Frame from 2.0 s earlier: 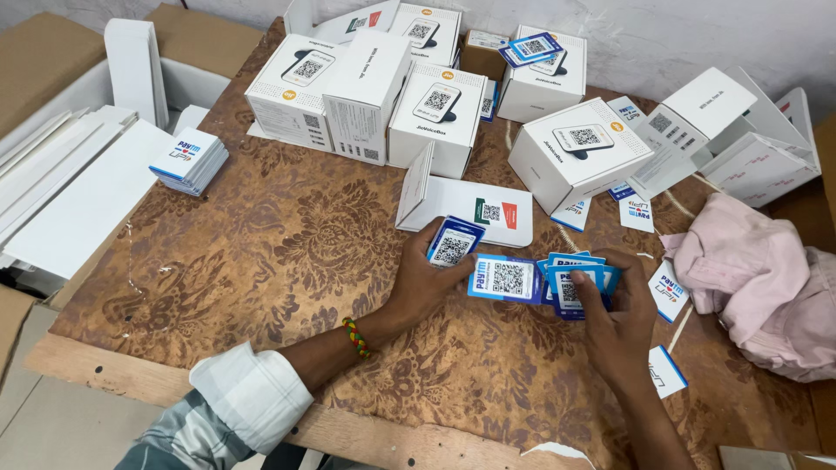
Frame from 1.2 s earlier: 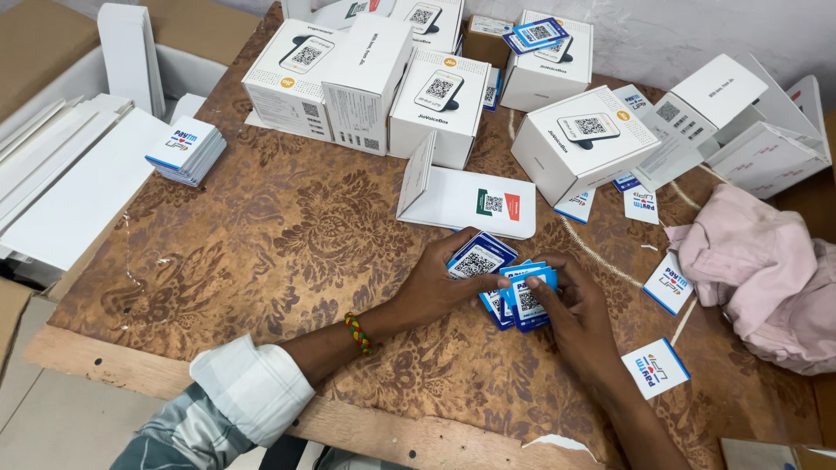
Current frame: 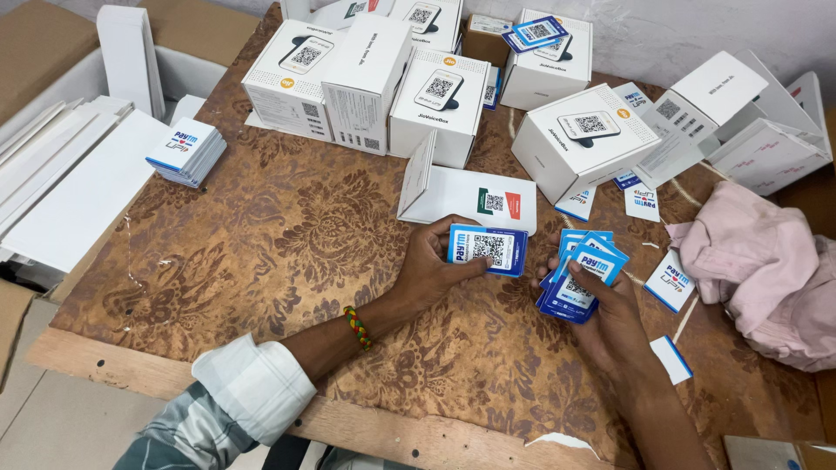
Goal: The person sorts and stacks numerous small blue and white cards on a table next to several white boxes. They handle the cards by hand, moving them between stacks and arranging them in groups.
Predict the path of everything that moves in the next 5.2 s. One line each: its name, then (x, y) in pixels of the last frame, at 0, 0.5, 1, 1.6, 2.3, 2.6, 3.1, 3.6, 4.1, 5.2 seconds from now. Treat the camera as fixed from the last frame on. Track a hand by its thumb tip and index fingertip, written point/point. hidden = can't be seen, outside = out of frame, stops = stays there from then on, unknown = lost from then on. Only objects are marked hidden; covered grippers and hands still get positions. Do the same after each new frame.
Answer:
small bunch of blue QR cards: (487, 249) (468, 247) (485, 254) (476, 255) (478, 258) (478, 264) (484, 267) (463, 249) (480, 262) (490, 267)
fanned stack of blue Paytm cards: (581, 275) (573, 276) (572, 285) (553, 287) (554, 284) (566, 281) (568, 281) (571, 278) (533, 297) (551, 284)
left hand: (489, 261)/(487, 237) (466, 255)/(482, 253) (494, 259)/(503, 263) (506, 286)/(506, 270) (505, 273)/(508, 266) (490, 254)/(498, 267) (503, 284)/(500, 276) (496, 267)/(491, 253) (506, 288)/(506, 269) (501, 273)/(510, 273)
right hand: (573, 263)/(561, 244) (562, 264)/(542, 246) (549, 270)/(543, 257) (530, 277)/(528, 273) (542, 272)/(535, 258) (554, 264)/(551, 255) (546, 270)/(546, 267) (548, 265)/(546, 265) (513, 302)/(518, 305) (531, 274)/(542, 268)

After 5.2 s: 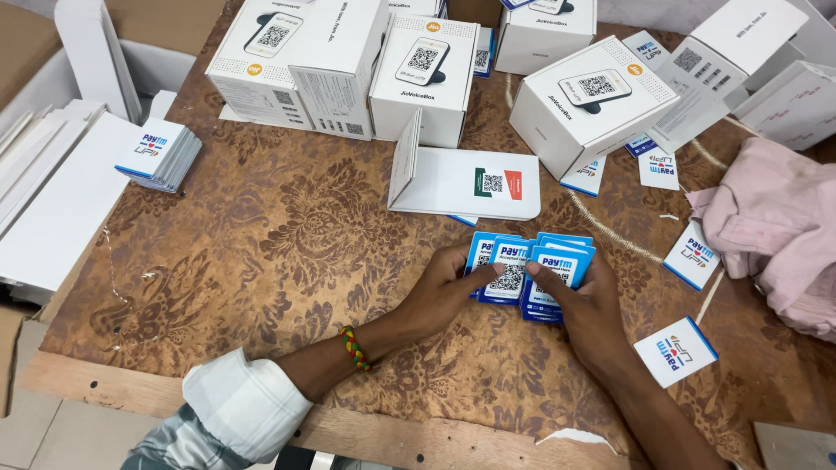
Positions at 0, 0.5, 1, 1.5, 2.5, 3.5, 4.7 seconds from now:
small bunch of blue QR cards: (489, 262) (469, 251) (471, 253) (481, 261) hidden hidden hidden
fanned stack of blue Paytm cards: (556, 277) (560, 274) (576, 267) (552, 278) (497, 289) (496, 283) (502, 288)
left hand: (501, 269)/(511, 267) (504, 266)/(499, 253) (502, 267)/(486, 250) (494, 256)/(509, 247) (506, 310)/(521, 252) (521, 321)/(488, 231) (512, 344)/(509, 225)
right hand: (533, 268)/(546, 258) (543, 263)/(552, 246) (565, 251)/(574, 237) (540, 265)/(546, 249) (521, 335)/(500, 255) (498, 314)/(500, 255) (495, 326)/(503, 254)

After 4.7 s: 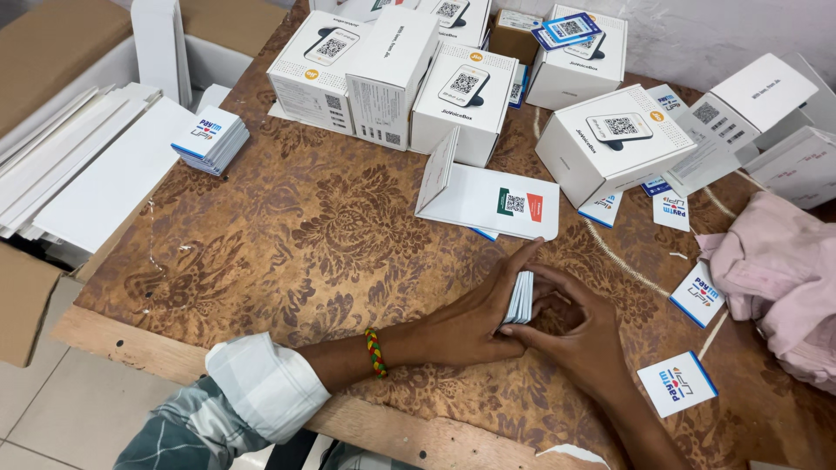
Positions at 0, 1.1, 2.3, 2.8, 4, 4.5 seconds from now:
fanned stack of blue Paytm cards: (520, 298) (531, 295) (220, 89) (207, 103) hidden hidden
thick stack of Paytm UPI cards: (210, 141) (210, 141) (210, 141) (210, 141) (219, 126) (220, 119)
left hand: (523, 352)/(535, 239) (528, 341)/(560, 286) (231, 134)/(196, 84) (223, 134)/(188, 94) (237, 145)/(206, 94) (241, 147)/(202, 109)
right hand: (509, 334)/(524, 267) (519, 331)/(533, 270) (505, 311)/(512, 265) (501, 312)/(505, 275) (498, 316)/(502, 283) (497, 317)/(500, 281)

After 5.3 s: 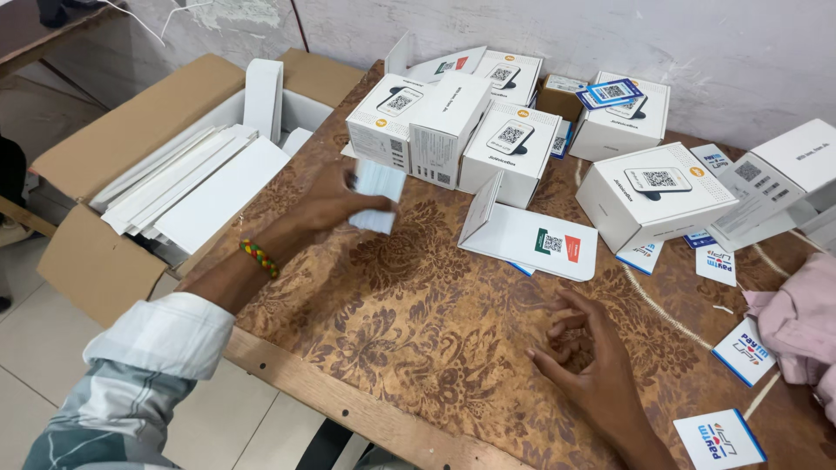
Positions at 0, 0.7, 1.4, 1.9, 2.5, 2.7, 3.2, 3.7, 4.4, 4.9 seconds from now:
thick stack of Paytm UPI cards: (376, 196) (575, 352) (518, 281) (541, 216) (654, 213) (663, 215) (652, 96) (555, 23) (539, 24) (541, 38)
few blue QR cards: (609, 94) (609, 94) (609, 94) (609, 94) (604, 71) (609, 79) hidden hidden hidden hidden
left hand: (388, 209)/(377, 184) (578, 382)/(583, 351) (516, 345)/(525, 324) (545, 261)/(579, 248) (598, 90)/(590, 67) (597, 98)/(605, 73) (563, 204)/(566, 199) (558, 271)/(558, 263) (565, 269)/(563, 269) (567, 274)/(566, 270)
right hand: (532, 356)/(559, 292) (521, 383)/(586, 310) (551, 352)/(532, 289) (567, 293)/(570, 229) (661, 271)/(702, 224) (665, 276)/(711, 227) (666, 174)/(711, 109) (576, 72)/(576, 24) (560, 77)/(560, 37) (552, 92)/(568, 46)

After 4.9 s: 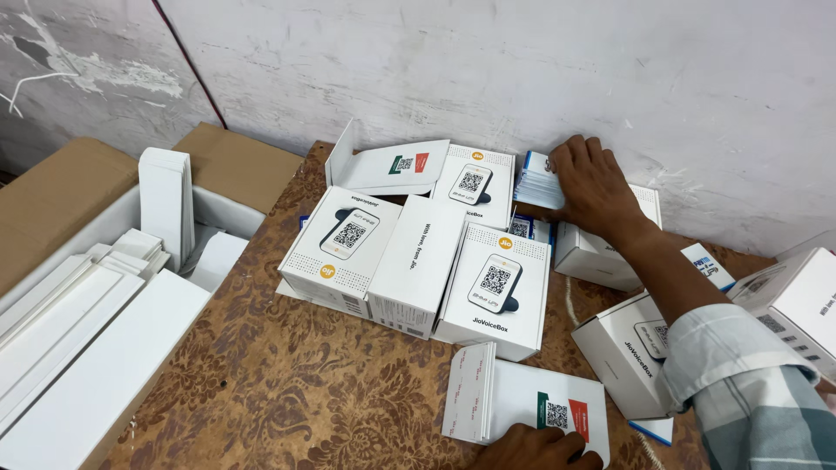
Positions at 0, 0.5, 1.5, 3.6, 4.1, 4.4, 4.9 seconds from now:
white JioVoiceBox box: (495, 290) (495, 290) (495, 290) (489, 404) (474, 462) stops
white folded QR stand: (525, 405) (525, 405) (525, 405) outside outside stops
loose bunch of Paytm cards: (530, 230) (530, 230) (530, 230) (530, 230) (504, 251) (507, 248) (497, 306)
left hand: outside/(586, 463) (588, 468)/(584, 460) outside/(593, 468) outside (536, 393)/(496, 349) (540, 398)/(477, 386) (530, 393)/(492, 387)
right hand: (541, 214)/(559, 166) (548, 198)/(558, 153) (533, 193)/(569, 143) outside/(498, 346) (498, 292)/(530, 212) (477, 294)/(512, 237) (486, 274)/(516, 233)

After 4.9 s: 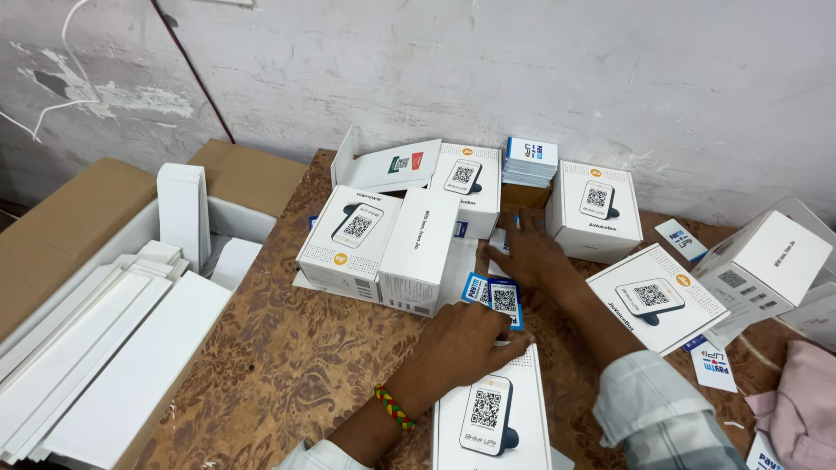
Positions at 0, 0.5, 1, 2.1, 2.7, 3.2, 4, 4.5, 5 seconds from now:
white JioVoiceBox box: (490, 415) (487, 423) (460, 419) (440, 384) (445, 395) (455, 394) stops
white JioVoiceBox box: (653, 302) (653, 302) (653, 302) (653, 302) (667, 319) (585, 293) (690, 318) stops
white JioVoiceBox box: (760, 272) (760, 272) (760, 272) (760, 272) (760, 272) (760, 272) (761, 271) (535, 262) (548, 250)
loose bunch of Paytm cards: (498, 285) (533, 318) (539, 380) (540, 455) (553, 454) stops
left hand: (529, 344)/(495, 345) (541, 434)/(530, 339) outside/(513, 375) (480, 457)/(485, 338) (534, 407)/(518, 315) (542, 396)/(542, 303) (544, 383)/(545, 300) (571, 369)/(575, 289) (525, 323)/(556, 280)
right hand: (482, 251)/(506, 212) (511, 338)/(499, 278) (519, 380)/(501, 342) outside/(562, 423) (646, 372)/(650, 271) (558, 328)/(572, 251) (773, 268)/(826, 272) (600, 272)/(591, 263) (637, 308)/(674, 271)

